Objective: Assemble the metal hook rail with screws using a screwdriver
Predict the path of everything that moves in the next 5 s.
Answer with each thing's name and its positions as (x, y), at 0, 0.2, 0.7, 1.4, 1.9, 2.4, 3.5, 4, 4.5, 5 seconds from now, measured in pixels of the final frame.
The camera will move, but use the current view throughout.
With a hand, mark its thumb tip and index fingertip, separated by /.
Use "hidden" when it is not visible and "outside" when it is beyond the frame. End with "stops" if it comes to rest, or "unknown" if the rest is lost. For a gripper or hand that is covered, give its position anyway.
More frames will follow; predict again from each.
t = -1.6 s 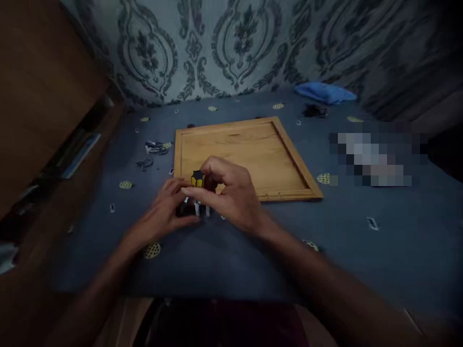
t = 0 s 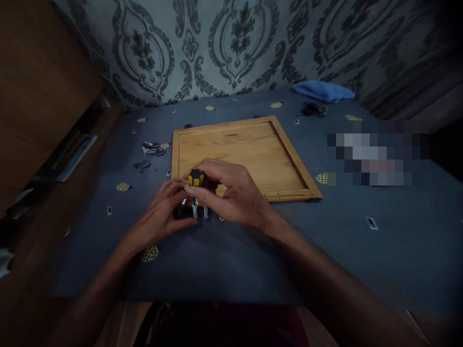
yellow and black screwdriver: (195, 182) (197, 180) (196, 179) (191, 183) (202, 171) (199, 175) (192, 178) (202, 167) (201, 171) (198, 174)
right hand: (183, 185)/(196, 194) (187, 185)/(196, 194) (188, 183)/(206, 194) (178, 183)/(199, 193) (190, 171)/(200, 181) (187, 176)/(199, 186) (185, 182)/(192, 191) (196, 164)/(189, 161) (192, 172)/(199, 183) (189, 176)/(199, 187)

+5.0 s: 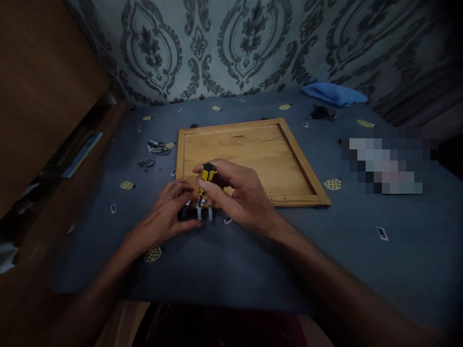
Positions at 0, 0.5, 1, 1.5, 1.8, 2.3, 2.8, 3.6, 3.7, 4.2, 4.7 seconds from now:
yellow and black screwdriver: (206, 177) (201, 181) (196, 180) (194, 183) (192, 186) (195, 183) stops
right hand: (197, 180)/(206, 190) (193, 186)/(204, 195) (185, 185)/(208, 194) (184, 189)/(203, 199) (185, 192)/(207, 202) (185, 190)/(200, 186) (187, 189)/(197, 185) (186, 189)/(195, 188) (189, 189)/(197, 191) (191, 186)/(207, 195) (184, 185)/(207, 189)

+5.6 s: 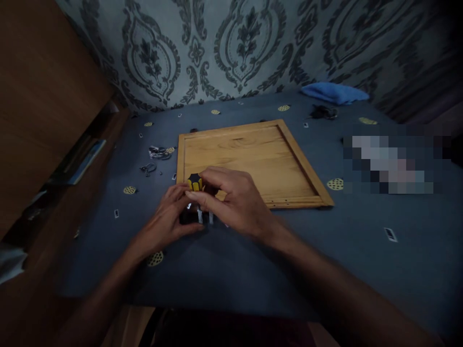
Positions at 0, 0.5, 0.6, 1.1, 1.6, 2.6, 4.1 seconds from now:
yellow and black screwdriver: (195, 186) (205, 178) (203, 179) (201, 182) (200, 190) (197, 190) (202, 186)
right hand: (186, 187)/(209, 202) (195, 178)/(206, 192) (194, 178)/(209, 193) (192, 183)/(214, 196) (194, 194)/(217, 204) (187, 196)/(198, 200) (194, 191)/(197, 193)

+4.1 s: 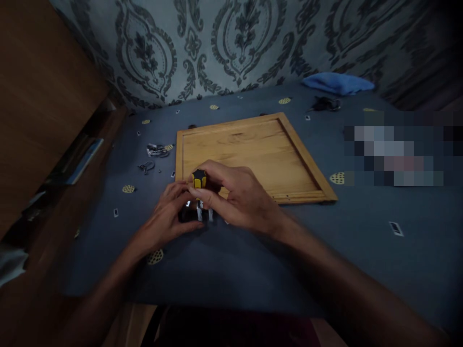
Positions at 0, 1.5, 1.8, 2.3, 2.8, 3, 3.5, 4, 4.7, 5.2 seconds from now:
yellow and black screwdriver: (199, 183) (196, 182) (193, 185) (211, 175) (204, 186) (202, 188) (198, 197) (197, 198) (195, 196) (189, 193)
left hand: (205, 221)/(205, 196) (204, 221)/(204, 198) (203, 220)/(201, 198) (205, 223)/(200, 202) (204, 224)/(203, 203) stops
right hand: (191, 188)/(195, 191) (184, 188)/(207, 194) (182, 188)/(201, 194) (201, 174)/(206, 181) (201, 185)/(198, 187) (200, 187)/(195, 189) (195, 201)/(187, 196) (190, 201)/(191, 198) (188, 197)/(189, 197) (183, 197)/(183, 194)

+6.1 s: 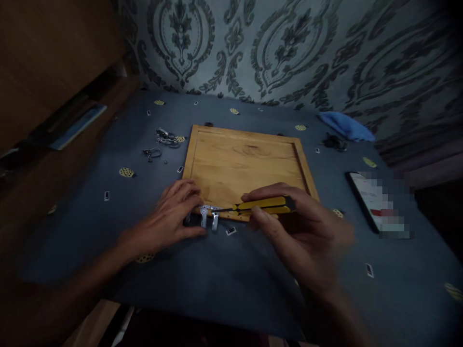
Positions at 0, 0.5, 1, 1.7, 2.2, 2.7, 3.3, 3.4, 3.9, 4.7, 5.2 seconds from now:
yellow and black screwdriver: (254, 207) (235, 204) (227, 205) (263, 201) (270, 205) (272, 208) (269, 209) (266, 210) (265, 213) (278, 213) (271, 213)
left hand: (205, 229)/(202, 211) (205, 229)/(205, 208) (205, 229)/(208, 207) (206, 230)/(205, 209) (212, 236)/(213, 207) (216, 235)/(216, 207) (217, 232)/(215, 210) (217, 232)/(216, 209) (216, 232)/(215, 209) (217, 230)/(216, 210) (219, 229)/(218, 209)
right hand: (246, 204)/(243, 200) (229, 203)/(227, 202) (219, 206)/(217, 204) (262, 195)/(259, 192) (272, 199)/(268, 195) (273, 201)/(268, 201) (268, 204)/(265, 203) (265, 204)/(262, 203) (259, 209)/(256, 208) (270, 211)/(266, 207) (261, 213)/(257, 209)

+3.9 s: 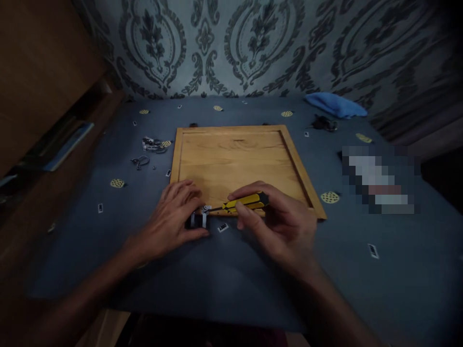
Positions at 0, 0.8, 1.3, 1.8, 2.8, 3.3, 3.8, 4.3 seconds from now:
yellow and black screwdriver: (239, 204) (249, 203) (244, 204) (244, 204) (246, 208) (244, 207) (243, 209) (241, 205)
right hand: (233, 201)/(230, 201) (242, 202)/(238, 198) (235, 205)/(229, 201) (236, 204)/(232, 198) (239, 210)/(234, 203) (238, 209)/(234, 203) (237, 211)/(232, 202) (236, 206)/(232, 201)

